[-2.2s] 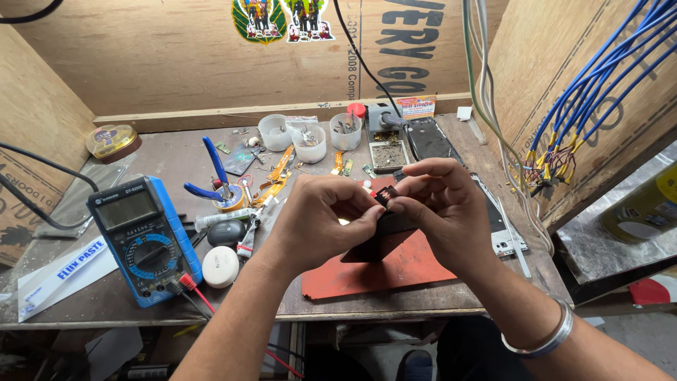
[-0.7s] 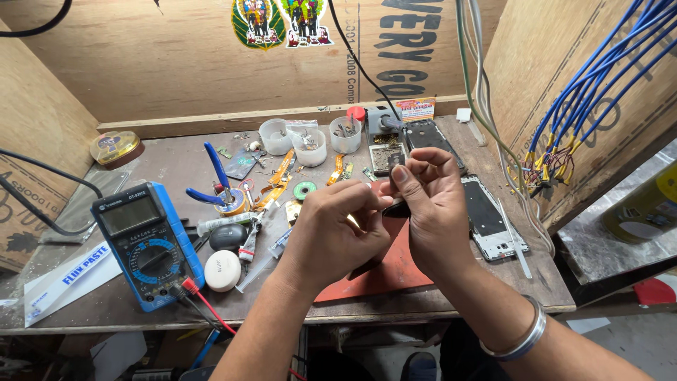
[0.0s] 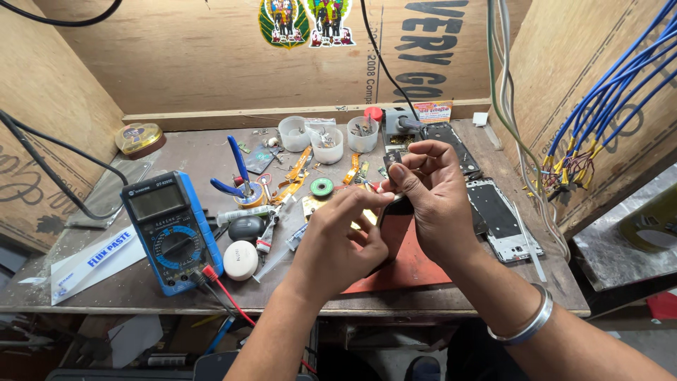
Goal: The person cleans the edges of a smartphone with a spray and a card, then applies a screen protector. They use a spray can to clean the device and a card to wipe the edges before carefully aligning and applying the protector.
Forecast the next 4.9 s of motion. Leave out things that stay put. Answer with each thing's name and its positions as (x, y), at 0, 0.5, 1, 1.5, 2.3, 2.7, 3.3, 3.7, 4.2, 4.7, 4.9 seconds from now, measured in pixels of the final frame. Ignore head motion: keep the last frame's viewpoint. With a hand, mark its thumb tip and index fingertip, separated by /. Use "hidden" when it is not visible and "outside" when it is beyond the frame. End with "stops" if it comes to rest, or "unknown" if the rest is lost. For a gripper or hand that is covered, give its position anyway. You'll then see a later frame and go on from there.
black smartphone with silver frame: (392, 230) (390, 233) (389, 230) (396, 230) (406, 230) (408, 236) (404, 244) (406, 250) (408, 249) (411, 240) (412, 237)
thin metal razor blade: (396, 169) (392, 166) (389, 165) (395, 168) (432, 211) (429, 217) (430, 226) (424, 236) (423, 240) (443, 218) (443, 214)
left hand: (373, 236)/(388, 200) (374, 238)/(386, 199) (366, 246)/(382, 197) (380, 229)/(385, 208) (395, 244)/(403, 222) (397, 250)/(404, 229) (394, 256)/(401, 238) (396, 258)/(405, 241) (397, 258)/(407, 240) (393, 258)/(401, 238) (391, 259)/(399, 238)
right hand: (398, 170)/(411, 152) (396, 171)/(409, 151) (394, 174)/(406, 153) (403, 173)/(411, 152) (448, 222)/(440, 194) (446, 228)/(445, 195) (448, 235)/(442, 207) (439, 242)/(439, 216) (437, 246)/(434, 222) (455, 231)/(453, 208) (459, 221)/(455, 202)

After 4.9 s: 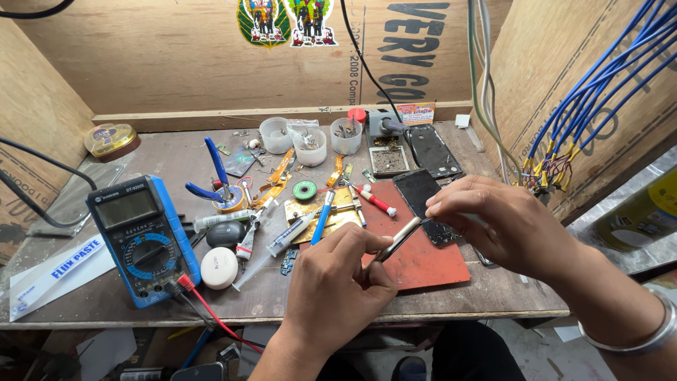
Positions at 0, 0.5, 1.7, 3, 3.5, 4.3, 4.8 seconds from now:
black smartphone with silver frame: (395, 242) (382, 234) (351, 230) (333, 235) (330, 232) (346, 240) (336, 231)
thin metal razor blade: (425, 219) (426, 209) (410, 204) (353, 256) (350, 255) (368, 269) (373, 256)
left hand: (374, 265)/(381, 244) (364, 255)/(366, 231) (358, 246)/(347, 200) (336, 231)/(303, 207) (337, 233)/(303, 208) (341, 231)/(309, 205) (350, 234)/(316, 206)
right hand: (442, 225)/(437, 206) (435, 201)/(425, 198) (423, 196)/(416, 191) (364, 266)/(363, 251) (361, 262)/(360, 248) (379, 278)/(376, 266) (368, 265)/(369, 251)

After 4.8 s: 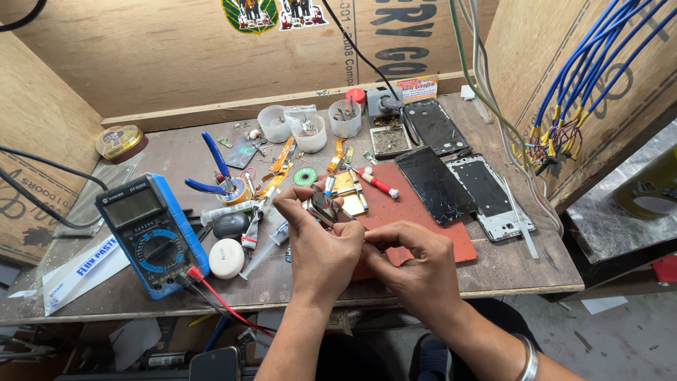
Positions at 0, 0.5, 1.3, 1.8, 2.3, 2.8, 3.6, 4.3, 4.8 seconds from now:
black smartphone with silver frame: (333, 217) (350, 226) (359, 224) (359, 225) (360, 224) (365, 227) stops
thin metal razor blade: (372, 240) (376, 226) (362, 219) (367, 236) (370, 243) (374, 246) (374, 247) (374, 248) (377, 253)
left hand: (349, 219)/(312, 193) (355, 225)/(320, 195) (370, 231)/(343, 194) (354, 232)/(348, 203) (356, 231)/(351, 204) (362, 232)/(353, 206) (368, 235)/(349, 209) (363, 232)/(346, 203) (368, 235)/(351, 207)
right hand: (368, 248)/(368, 235) (386, 236)/(387, 223) (369, 228)/(367, 214) (374, 241)/(375, 230) (380, 251)/(379, 239) (380, 256)/(383, 245) (380, 263)/(384, 252) (383, 259)/(381, 250) (380, 267)/(382, 257)

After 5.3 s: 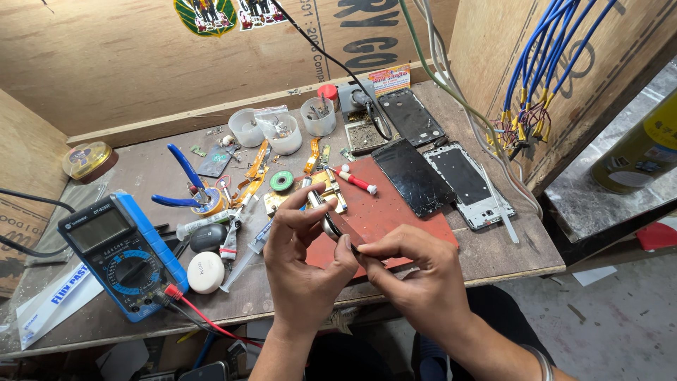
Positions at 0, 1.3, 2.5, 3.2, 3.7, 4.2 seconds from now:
thin metal razor blade: (357, 250) (358, 257) (374, 267) (380, 265) (383, 269) (389, 266)
left hand: (346, 239)/(328, 210) (348, 239)/(321, 218) (362, 243)/(329, 216) (364, 241)/(329, 212) (364, 242)/(329, 211) (361, 247)/(330, 215)
right hand: (367, 260)/(363, 250) (363, 270)/(366, 262) (384, 274)/(383, 265) (382, 278)/(385, 270) (395, 275)/(392, 270) (395, 277)/(403, 259)

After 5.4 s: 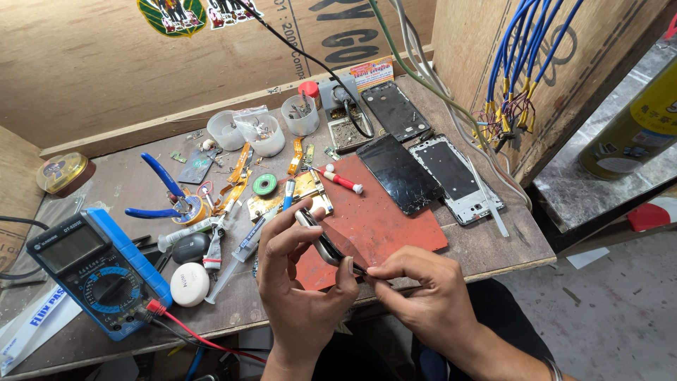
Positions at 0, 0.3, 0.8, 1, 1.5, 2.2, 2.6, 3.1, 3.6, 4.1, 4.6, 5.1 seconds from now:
black smartphone with silver frame: (332, 248) (333, 248) (337, 250) (330, 250) (335, 250) (348, 260) (353, 245) (354, 246) (319, 250) (319, 236) (323, 240) (317, 246)
thin metal razor blade: (365, 275) (366, 274) (371, 274) (369, 276) (371, 274) (384, 281) (406, 247) (408, 242) (408, 242) (414, 245) stops
left hand: (352, 260)/(316, 227) (357, 260)/(319, 229) (363, 263)/(304, 223) (358, 265)/(294, 216) (360, 263)/(298, 209) (380, 270)/(314, 223) (380, 260)/(317, 213) (382, 261)/(316, 212) (356, 260)/(272, 224) (347, 245)/(288, 215) (330, 239)/(277, 211) (323, 246)/(269, 225)
right hand: (377, 281)/(375, 271) (379, 286)/(375, 276) (382, 286)/(379, 280) (382, 288)/(379, 279) (380, 288)/(379, 276) (392, 294)/(395, 285) (415, 259)/(413, 246) (410, 255)/(409, 226) (421, 239)/(421, 227) (428, 237)/(429, 242) (417, 246)/(418, 242) (457, 223)/(430, 231)

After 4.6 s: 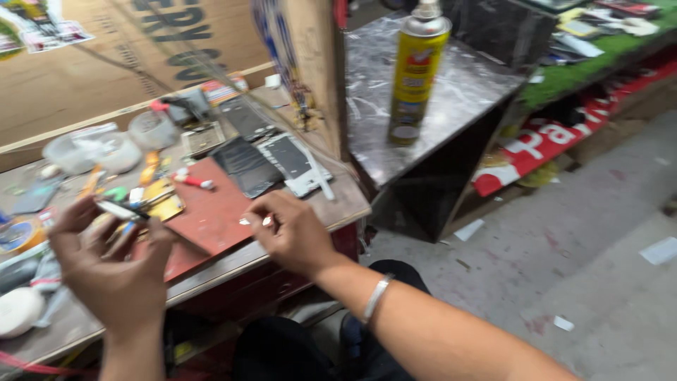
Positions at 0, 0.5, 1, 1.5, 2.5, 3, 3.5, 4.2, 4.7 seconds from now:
black smartphone with silver frame: (151, 225) (146, 232) (147, 225) (151, 223) (151, 225) (150, 222) (144, 228) (429, 252) (465, 249)
left hand: (157, 222)/(92, 203) (153, 231)/(82, 217) (159, 224)/(91, 209) (165, 223)/(100, 207) (163, 219)/(93, 201) (164, 220)/(95, 204) (154, 200)/(100, 185) (423, 255)/(430, 232) (467, 257)/(464, 235)
right hand: (249, 218)/(252, 215) (279, 192)/(267, 206) (322, 151)/(290, 182) (311, 161)/(284, 195) (300, 170)/(276, 201) (295, 171)/(274, 204) (289, 177)/(270, 208) (461, 258)/(451, 266) (459, 282)/(465, 278)

